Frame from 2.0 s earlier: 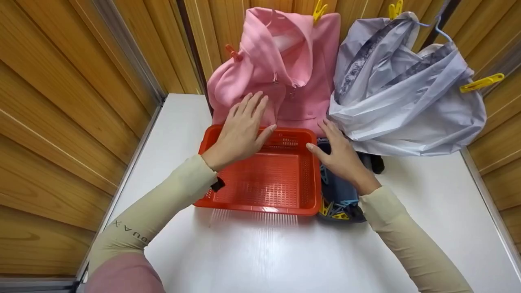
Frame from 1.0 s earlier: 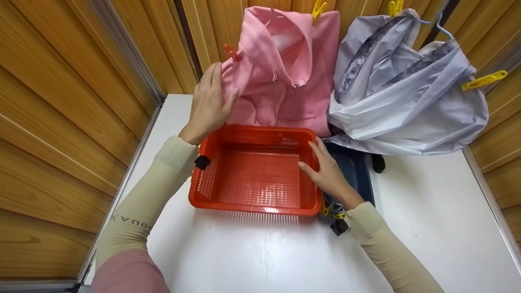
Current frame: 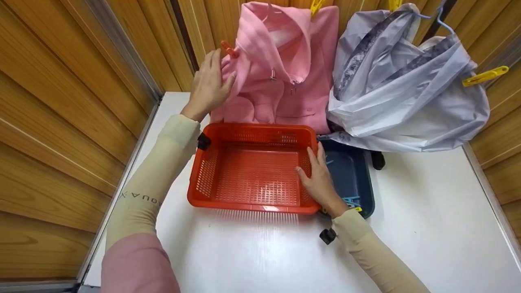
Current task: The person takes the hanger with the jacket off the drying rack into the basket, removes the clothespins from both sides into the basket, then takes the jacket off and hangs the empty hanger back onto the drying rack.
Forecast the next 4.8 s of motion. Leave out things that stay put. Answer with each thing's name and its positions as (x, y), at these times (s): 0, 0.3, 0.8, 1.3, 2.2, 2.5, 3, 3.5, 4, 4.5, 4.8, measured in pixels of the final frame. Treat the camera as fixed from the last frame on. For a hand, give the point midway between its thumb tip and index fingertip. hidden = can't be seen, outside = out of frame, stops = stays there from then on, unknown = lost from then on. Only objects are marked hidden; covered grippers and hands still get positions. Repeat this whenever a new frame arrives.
pink hooded jacket: (279, 68) (279, 68) (279, 68) (279, 68) (277, 67) (277, 66) (276, 63) (272, 61) (270, 61) (268, 63) (268, 65)
pink wire hanger: (269, 13) (269, 13) (269, 13) (270, 13) (270, 14) (270, 12) (267, 10) (258, 9) (254, 10) (254, 12) (254, 16)
red clothespin: (230, 49) (230, 49) (230, 49) (230, 51) (234, 56) (233, 55) (231, 51) (224, 49) (220, 52) (216, 60) (216, 65)
left hand: (232, 63) (235, 61) (239, 67) (242, 69) (247, 71) (245, 69) (244, 63) (235, 62) (230, 63) (229, 70) (229, 75)
right hand: (307, 160) (316, 161) stops

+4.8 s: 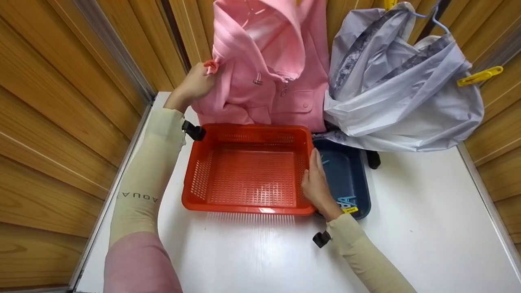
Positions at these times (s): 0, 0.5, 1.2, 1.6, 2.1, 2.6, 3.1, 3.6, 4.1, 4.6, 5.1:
pink hooded jacket: (264, 63) (264, 67) (266, 75) (267, 79) (269, 84) (271, 90) (272, 94) (272, 100) (272, 104) stops
pink wire hanger: (249, 14) (248, 26) (250, 41) (249, 51) (250, 62) (255, 75) (255, 83) (257, 94) (259, 106) (267, 123) (269, 124)
yellow clothespin: hidden (297, 6) (299, 14) (299, 20) (299, 31) (303, 41) (303, 48) (305, 58) (305, 66) (311, 78) (313, 78)
red clothespin: (210, 64) (212, 74) (214, 88) (215, 96) (216, 104) (220, 114) (223, 121) (226, 129) (229, 135) (235, 139) (236, 139)
left hand: (223, 74) (224, 84) (225, 97) (227, 101) (230, 108) (235, 114) (239, 120) (242, 130) (245, 134) (247, 136) (248, 138)

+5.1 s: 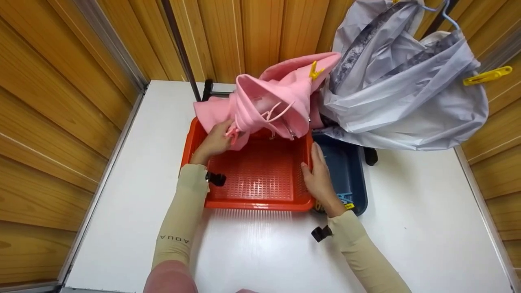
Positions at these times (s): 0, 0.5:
right hand: (313, 154) (320, 145)

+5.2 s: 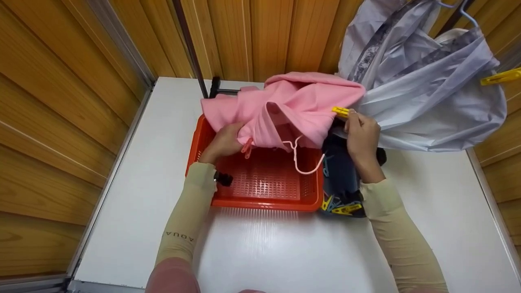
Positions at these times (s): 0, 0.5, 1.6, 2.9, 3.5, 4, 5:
yellow clothespin: (340, 112) (345, 114) (352, 123) (337, 166) (337, 170) (340, 177) (343, 180)
right hand: (355, 122) (358, 125) (365, 135) (341, 176) (340, 180) (346, 171) (347, 156)

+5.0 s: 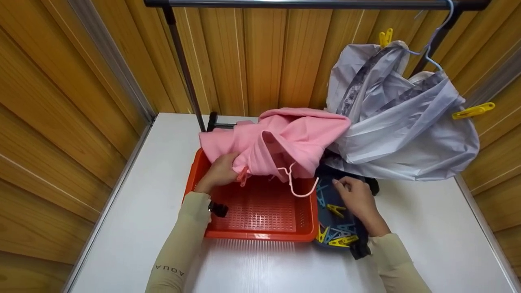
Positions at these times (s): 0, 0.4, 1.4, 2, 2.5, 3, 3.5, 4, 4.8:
pink hooded jacket: (276, 142) (277, 141) (278, 129) (277, 124) stops
pink wire hanger: (290, 174) (293, 171) (301, 146) (304, 142) (307, 140) (308, 141) (307, 141) (307, 141) (305, 136)
red clothespin: (243, 177) (243, 174) (252, 162) (255, 160) (257, 158) (258, 158) (258, 159) (259, 160) (261, 164)
left hand: (252, 169) (250, 167) (250, 154) stops
right hand: (339, 186) (337, 184) (295, 182) (277, 181) (265, 176) (262, 174) (264, 174) (266, 176) (268, 180)

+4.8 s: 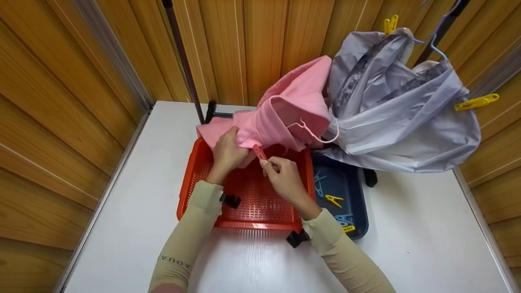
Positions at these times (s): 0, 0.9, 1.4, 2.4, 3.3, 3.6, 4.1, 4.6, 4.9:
pink wire hanger: (304, 126) (302, 125) (302, 125) (302, 127) (303, 128) (302, 128) (303, 130) (305, 135) (307, 140)
red clothespin: (260, 153) (271, 157) (280, 160) (312, 165) (326, 183) (324, 191) hidden hidden hidden
right hand: (267, 170) (279, 173) (287, 175) (317, 178) (331, 195) (329, 199) (327, 175) (327, 156) (322, 154)

